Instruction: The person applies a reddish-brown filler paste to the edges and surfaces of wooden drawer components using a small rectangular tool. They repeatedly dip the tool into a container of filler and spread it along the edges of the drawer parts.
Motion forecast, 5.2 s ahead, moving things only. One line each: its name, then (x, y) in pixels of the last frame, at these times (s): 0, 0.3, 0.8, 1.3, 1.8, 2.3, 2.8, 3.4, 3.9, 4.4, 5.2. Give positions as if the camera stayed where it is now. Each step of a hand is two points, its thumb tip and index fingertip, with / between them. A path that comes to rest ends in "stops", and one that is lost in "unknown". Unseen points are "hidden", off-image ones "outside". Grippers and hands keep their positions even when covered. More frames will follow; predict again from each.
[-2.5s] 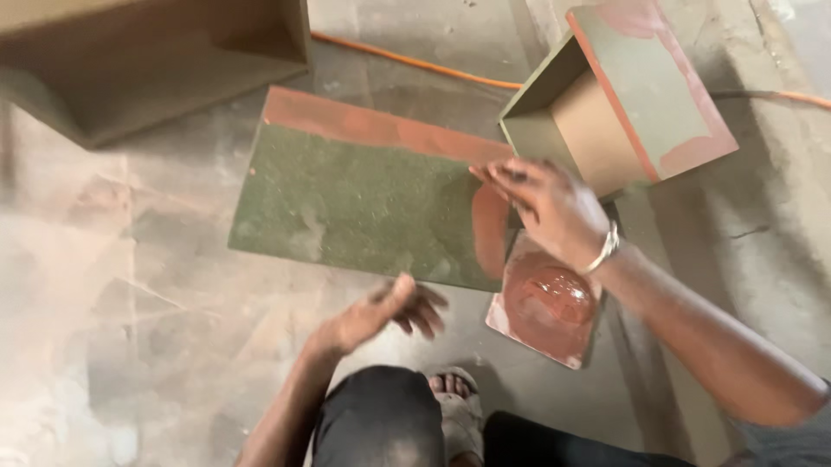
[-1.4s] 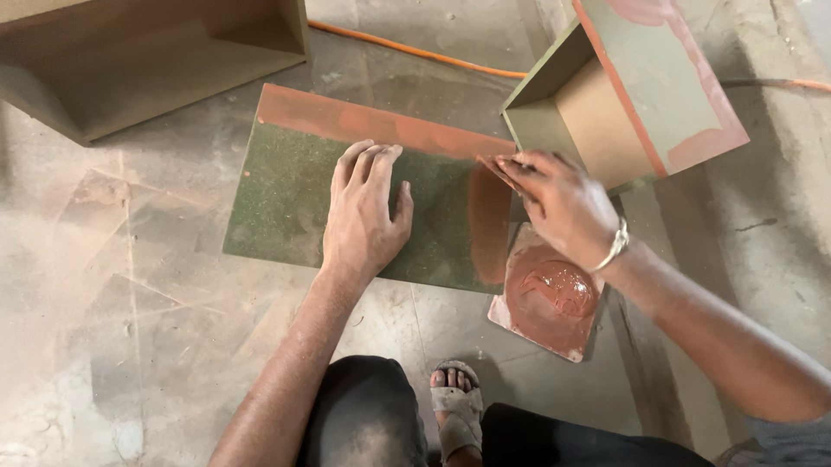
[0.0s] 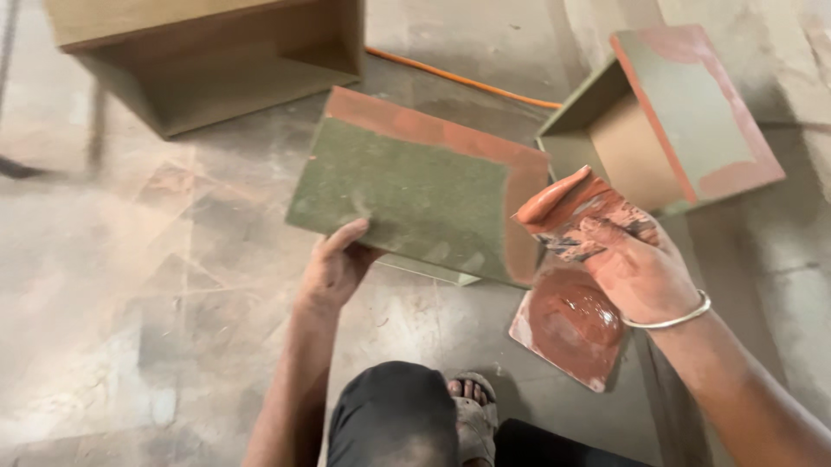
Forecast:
green wooden drawer with filler on its edges: (422, 188) (448, 206) (462, 206) (459, 205) (458, 212) (458, 213) (459, 213) (457, 207) (416, 219) (368, 194) (372, 201)
small rectangular filler scraper: (578, 218) (487, 187) (370, 206) (355, 196) (352, 166) (354, 199) (360, 158) (470, 250) (603, 352) (555, 352) (557, 335)
left hand: (355, 222)/(364, 204) (414, 268)/(411, 244) (385, 299)/(368, 296) (372, 247)/(329, 204) (374, 263)/(328, 207) (373, 263)/(327, 207) (365, 254)/(326, 204) (374, 302)/(358, 281) (413, 278)/(431, 251) (395, 260)/(411, 239) (481, 328)/(475, 285)
right hand: (597, 228)/(582, 207) (499, 199)/(489, 187) (403, 227)/(357, 225) (370, 208)/(357, 196) (368, 171)/(364, 162) (381, 207)/(344, 195) (378, 181)/(363, 162) (498, 257)/(480, 249) (601, 349)/(598, 339) (552, 353)/(551, 342) (553, 329)/(547, 329)

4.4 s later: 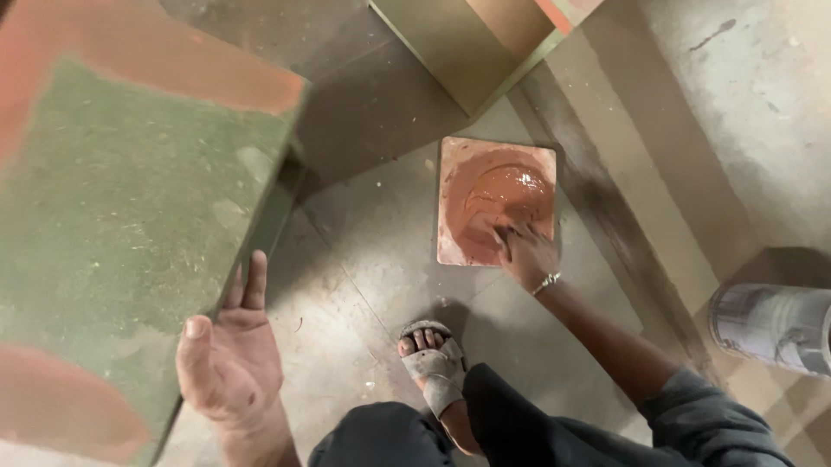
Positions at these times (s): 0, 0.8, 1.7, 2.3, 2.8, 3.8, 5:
green wooden drawer with filler on its edges: (123, 221) (149, 218) stops
small rectangular filler scraper: (504, 239) (499, 223) (284, 125) (309, 175) (287, 72) (289, 81) (319, 331)
left hand: (191, 322)/(201, 275) (391, 297)/(367, 241) (178, 126)/(134, 54) (197, 132)/(168, 65) (200, 139)/(174, 70) (202, 143)/(182, 80) (198, 124)/(184, 88)
right hand: (502, 242)/(497, 229) (492, 220)/(486, 220) (286, 165)/(275, 147) (329, 192)/(302, 156) (304, 92)/(288, 68) (308, 111)/(271, 69) (346, 349)/(301, 316)

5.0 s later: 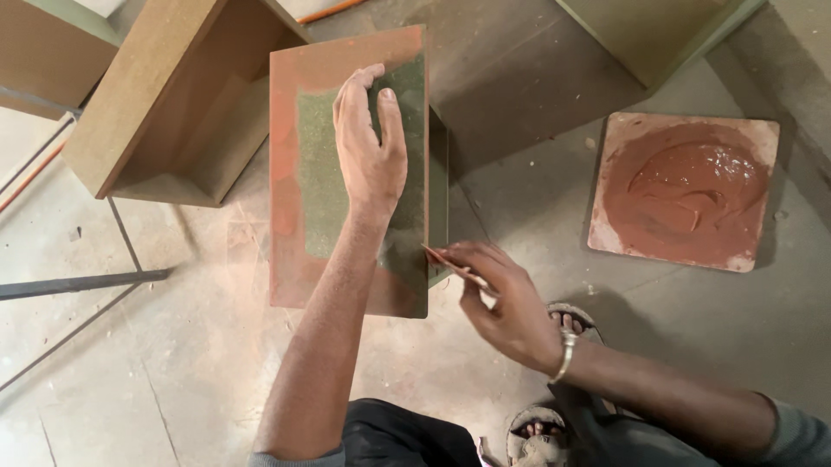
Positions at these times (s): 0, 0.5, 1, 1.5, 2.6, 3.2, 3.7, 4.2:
small rectangular filler scraper: (454, 266) (444, 298) (454, 282) (488, 305) (463, 285) (488, 242) (606, 175) (618, 223)
left hand: (385, 97)/(379, 72) (385, 97)/(380, 73) (385, 96)/(381, 74) (381, 97)/(383, 81) (399, 106)/(392, 87) (400, 106)/(394, 85) (566, 205)/(558, 167) (446, 181)/(442, 153)
right hand: (476, 287)/(442, 250) (457, 308)/(434, 287) (472, 307)/(441, 264) (503, 320)/(483, 304) (472, 307)/(440, 268) (510, 257)/(487, 246) (612, 179)/(596, 162) (642, 226)/(629, 223)

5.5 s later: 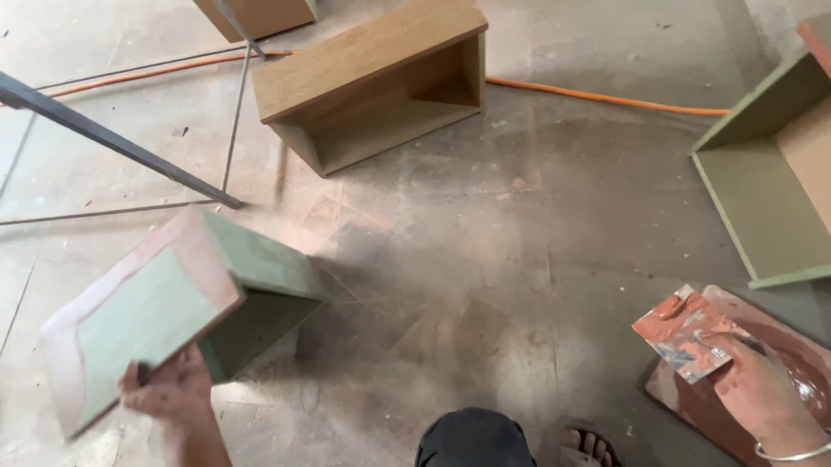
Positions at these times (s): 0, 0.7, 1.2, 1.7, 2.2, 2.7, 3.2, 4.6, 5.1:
green wooden drawer with filler on its edges: (175, 309) (279, 286) stops
small rectangular filler scraper: (688, 333) (655, 321) (664, 342) (701, 360) (795, 411) (716, 407) (756, 392) (711, 389) (759, 401)
narrow brown wooden drawer: (374, 86) (374, 86) (365, 86) (350, 91) (414, 153) (395, 231) (403, 215) (525, 243) (541, 260)
left hand: (126, 369)/(131, 331) (384, 173)/(393, 165) (419, 35)/(396, 35) (436, 43)/(412, 38) (452, 171)/(443, 161) (451, 271)/(439, 254) (464, 254)/(453, 225) (540, 310)/(554, 309) (555, 326)/(562, 318)
right hand: (723, 368)/(708, 342) (681, 322)/(664, 311) (657, 312)/(638, 301) (657, 309)/(637, 294) (810, 415)/(802, 412) (717, 409)/(720, 410) (735, 399)/(737, 378) (714, 391)/(717, 377) (736, 415)/(737, 393)

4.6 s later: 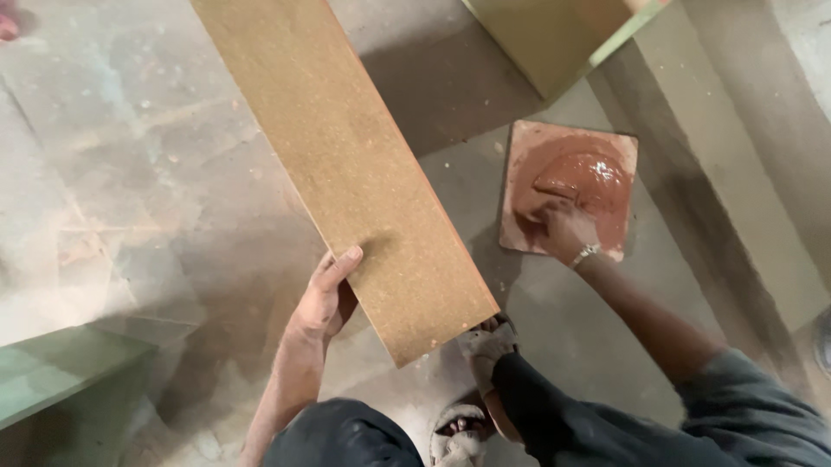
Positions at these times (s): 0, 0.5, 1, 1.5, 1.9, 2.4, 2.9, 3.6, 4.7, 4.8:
small rectangular filler scraper: (539, 218) (572, 209) (532, 198) (396, 126) (384, 93) (412, 116) (389, 46) (360, 42) outside outside
narrow brown wooden drawer: (344, 162) (358, 180) (362, 182) (362, 173) (367, 173) (365, 166) (365, 164) (364, 160) (356, 158) (357, 157)
left hand: (355, 252)/(375, 236) (375, 261)/(387, 241) (366, 245)/(378, 223) (284, 73)/(227, 30) (298, 76)/(259, 35) (295, 80)/(261, 43) (299, 84)/(263, 44) (300, 82)/(269, 39) (311, 77)/(275, 32) (310, 84)/(275, 33)
right hand: (541, 219)/(540, 205) (562, 229)/(557, 210) (539, 204)/(535, 198) (446, 146)/(386, 128) (404, 101)/(384, 81) (441, 114)/(419, 107) (416, 62)/(407, 51) (400, 40)/(362, 38) outside outside

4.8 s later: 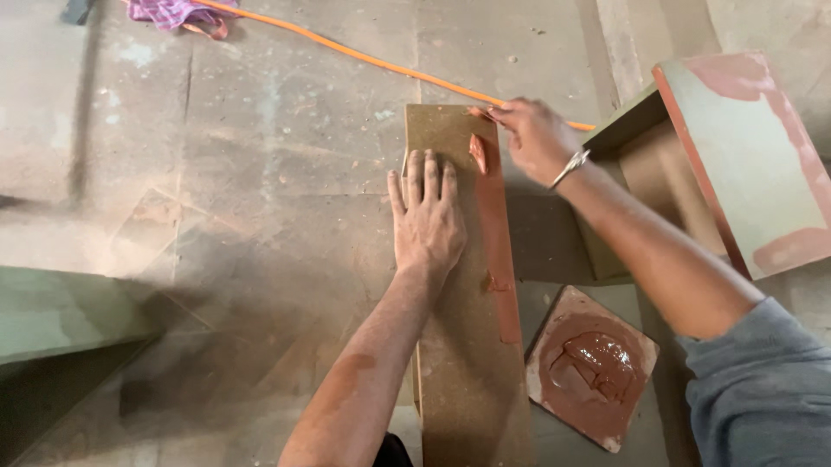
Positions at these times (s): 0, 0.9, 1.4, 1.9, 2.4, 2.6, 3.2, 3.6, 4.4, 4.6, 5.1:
small rectangular filler scraper: (486, 114) (502, 109) (492, 108) (505, 116) (503, 197) (486, 143) (484, 160) (505, 291) (516, 326) (530, 403) (534, 394)
right hand: (510, 131)/(488, 113) (519, 119)/(502, 107) (516, 123)/(494, 103) (521, 133)/(511, 116) (529, 205)/(510, 200) (513, 160)/(487, 137) (493, 165)/(494, 159) (532, 304)/(510, 290) (530, 337)/(530, 332) (545, 427)/(522, 398) (556, 429)/(540, 384)

